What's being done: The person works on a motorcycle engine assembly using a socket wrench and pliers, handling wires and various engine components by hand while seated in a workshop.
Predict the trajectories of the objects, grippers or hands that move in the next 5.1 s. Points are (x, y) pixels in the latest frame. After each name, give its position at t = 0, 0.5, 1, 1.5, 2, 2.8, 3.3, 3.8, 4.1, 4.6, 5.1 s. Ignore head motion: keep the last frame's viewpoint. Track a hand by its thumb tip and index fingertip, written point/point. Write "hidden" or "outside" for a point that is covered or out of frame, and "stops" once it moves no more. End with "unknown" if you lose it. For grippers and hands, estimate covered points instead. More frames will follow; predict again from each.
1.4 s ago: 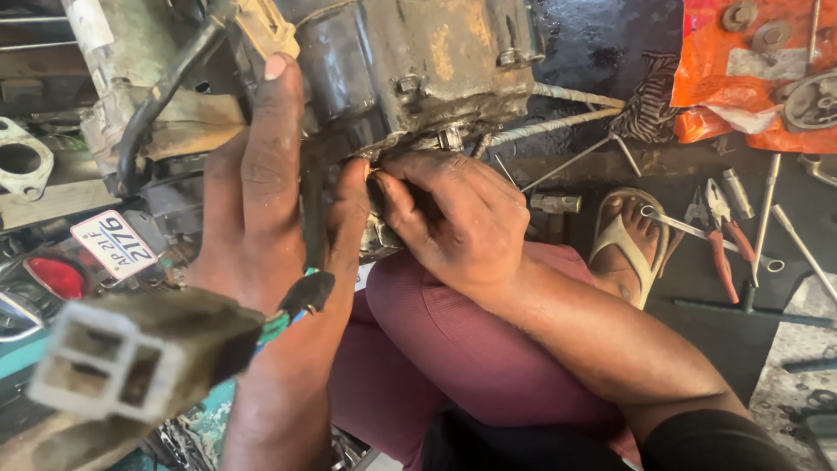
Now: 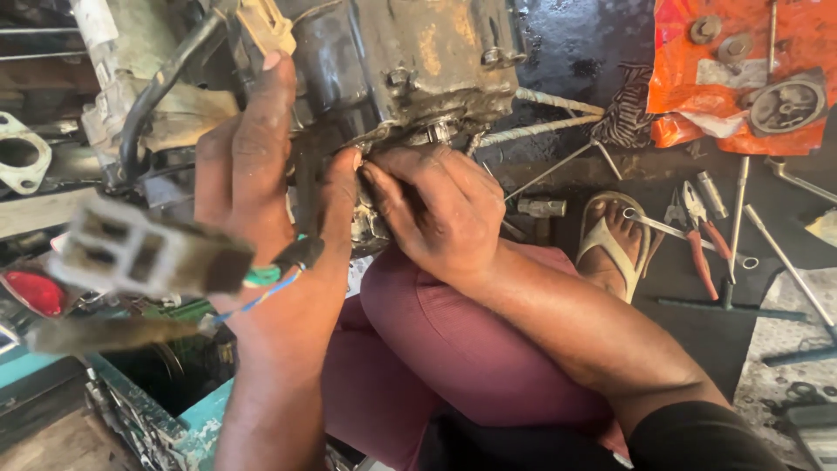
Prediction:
wiring harness with plastic connector: (268, 272) (265, 246) (299, 261) (255, 180) (251, 177) outside (135, 246) (115, 227) stops
left hand: (349, 160)/(273, 74) (340, 155)/(285, 92) (343, 148)/(290, 86) (345, 153)/(276, 117) (321, 156)/(264, 110) (261, 238)/(196, 204) (247, 221)/(146, 158) (234, 205)/(159, 152) (262, 215)/(200, 173) (311, 318)/(305, 298) (356, 319)/(357, 296)
right hand: (374, 167)/(385, 157) (377, 168)/(388, 154) (371, 168)/(382, 153) (393, 173)/(395, 153) (397, 156)/(400, 148) (352, 197)/(365, 173) (392, 142)/(406, 121) (644, 325)/(670, 314) outside (411, 77)/(446, 60) (443, 32)/(454, 51)

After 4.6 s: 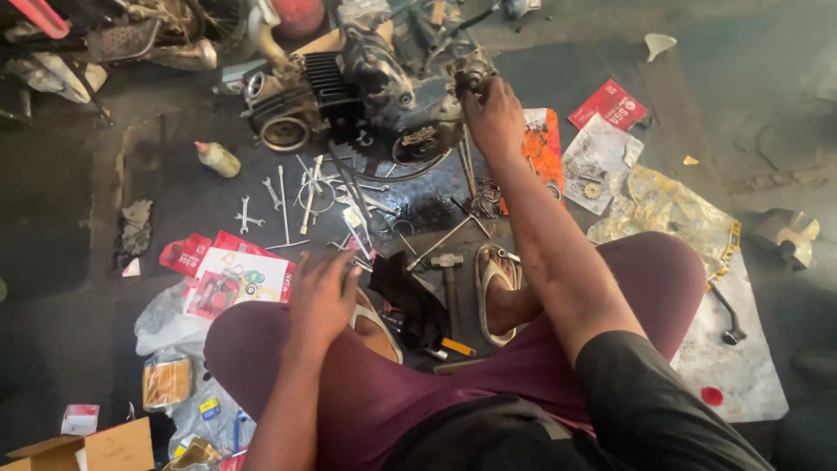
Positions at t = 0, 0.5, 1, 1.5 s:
left hand: (358, 271)/(355, 250) (391, 281)/(390, 261) (437, 297)/(434, 279) (428, 323)/(408, 297)
right hand: (468, 93)/(483, 90) (472, 87)/(469, 102) (478, 74)/(473, 96) (444, 140)/(439, 128)

